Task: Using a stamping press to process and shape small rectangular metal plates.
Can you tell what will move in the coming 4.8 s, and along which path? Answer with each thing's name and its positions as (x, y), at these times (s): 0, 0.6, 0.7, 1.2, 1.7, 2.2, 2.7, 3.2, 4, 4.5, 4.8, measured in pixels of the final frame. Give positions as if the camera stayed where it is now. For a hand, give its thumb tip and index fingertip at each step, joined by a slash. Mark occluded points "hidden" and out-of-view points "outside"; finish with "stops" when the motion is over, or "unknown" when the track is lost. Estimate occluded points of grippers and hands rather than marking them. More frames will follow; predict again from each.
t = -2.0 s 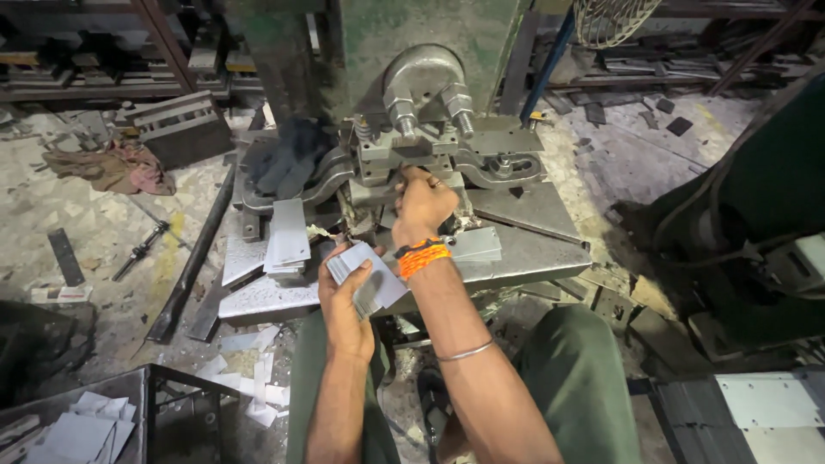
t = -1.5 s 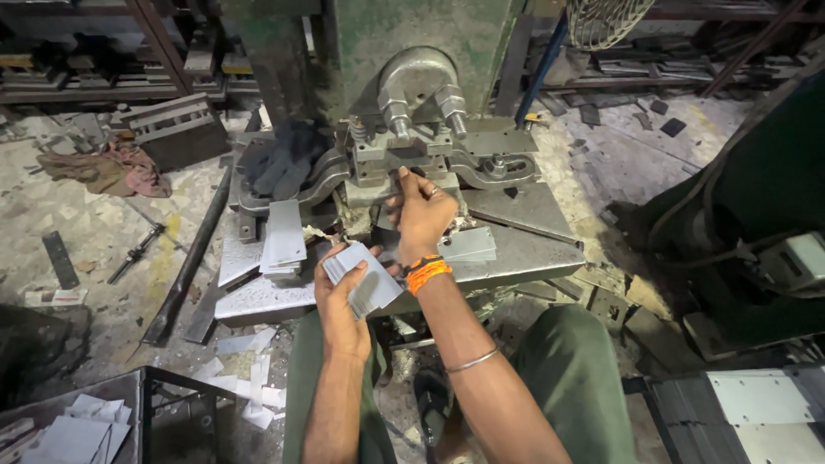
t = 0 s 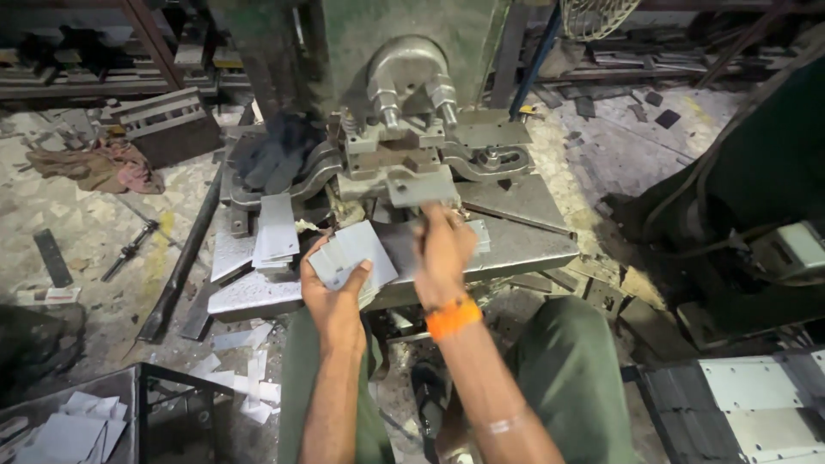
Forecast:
stack of small grey metal plates: (352, 260) (358, 262) (351, 263) (350, 267) (352, 267) (351, 267) (352, 268) (352, 270) (374, 266) (359, 266) (357, 269)
small rectangular metal plate: (421, 188) (466, 233) (466, 233) (466, 233) (466, 233) (466, 233) (466, 233) (466, 233) hidden hidden hidden
small rectangular metal plate: hidden (389, 254) (390, 253) (383, 165) (398, 148) (398, 148) (396, 150) (422, 187) (458, 238) (471, 234) (471, 234)
small rectangular metal plate: hidden hidden hidden hidden hidden hidden hidden hidden hidden (406, 241) (396, 166)
left hand: (371, 265)/(332, 239) (383, 266)/(343, 237) (381, 265)/(341, 238) (357, 259)/(333, 237) (357, 261)/(333, 241) (355, 261)/(332, 241) (356, 261)/(332, 240) (356, 262)/(334, 242) (382, 270)/(357, 233) (378, 264)/(348, 237) (354, 259)/(340, 238)
right hand: (428, 207)/(427, 216) (426, 244)/(424, 256) (405, 249)/(404, 258) (390, 174)/(389, 175) (397, 157)/(398, 165) (400, 161)/(393, 175) (398, 163)/(389, 171) (399, 162)/(392, 171) (468, 241)/(466, 254) (408, 241)/(406, 250) (401, 177)/(397, 178)

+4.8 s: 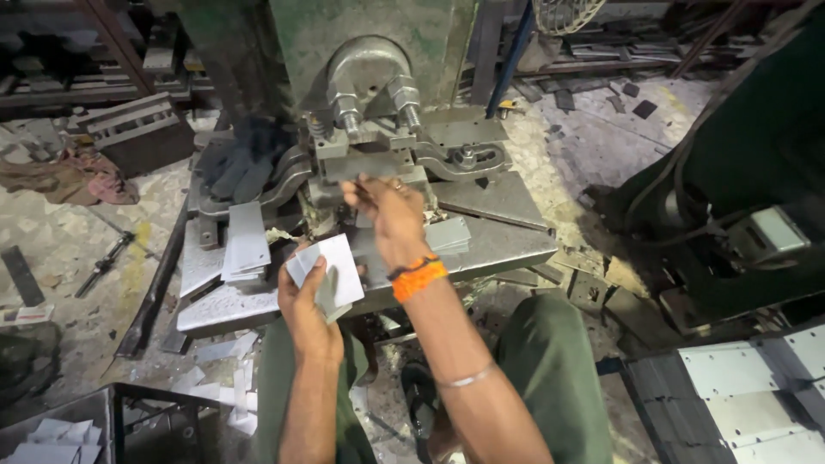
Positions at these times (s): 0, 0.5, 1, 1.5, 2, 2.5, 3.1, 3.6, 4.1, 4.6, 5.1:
small rectangular metal plate: (360, 168) (369, 149) (367, 150) (364, 148) (389, 184) (414, 220) (432, 230) stops
small rectangular metal plate: hidden hidden hidden hidden hidden hidden (365, 258) (358, 182) (361, 147) stops
left hand: (322, 263)/(308, 244) (321, 264)/(308, 249) (320, 265)/(310, 251) (320, 265)/(311, 251) (319, 278)/(310, 247) (328, 280)/(313, 245) (354, 269)/(326, 248) (316, 262)/(310, 248) (316, 262)/(311, 245) (314, 262)/(310, 247) (301, 260)/(306, 251)
right hand: (367, 178)/(363, 179) (370, 160)/(370, 167) (368, 163)/(364, 172) (367, 162)/(362, 171) (367, 164)/(362, 171) (426, 231)/(420, 236) (382, 248)/(380, 259) (371, 197)/(366, 198) (363, 161)/(358, 167) stops

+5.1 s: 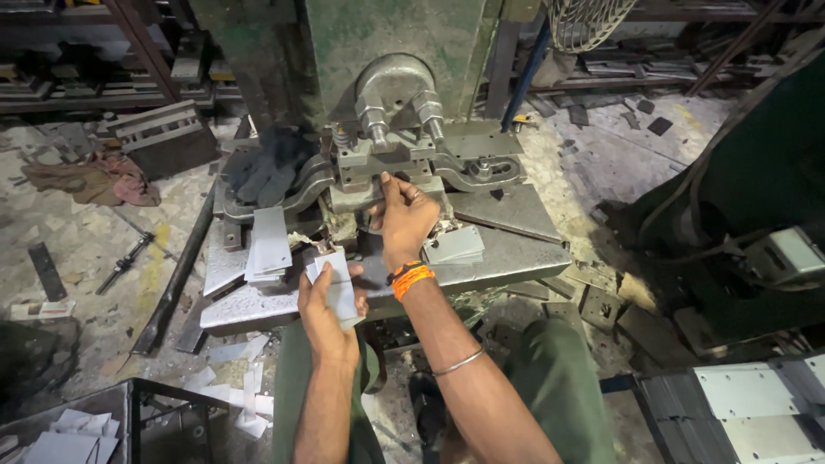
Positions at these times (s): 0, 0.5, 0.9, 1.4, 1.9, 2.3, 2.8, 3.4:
stack of small grey metal plates: (335, 287) (343, 288) (341, 285) (348, 287) (368, 291) (378, 294) stops
small rectangular metal plate: (389, 161) (400, 184) (410, 203) (452, 245) stops
left hand: (325, 268)/(330, 259) (324, 265)/(337, 250) (324, 271)/(330, 241) (328, 267)/(339, 245) (372, 293)/(374, 255) (363, 276)/(385, 267) (374, 281)/(382, 267) (374, 285)/(383, 271)
right hand: (384, 174)/(379, 182) (387, 173)/(380, 180) (417, 217)/(414, 230) (462, 252)/(458, 266) (376, 348)/(367, 249) (376, 330)/(370, 246) (383, 340)/(373, 230) (390, 340)/(376, 226)

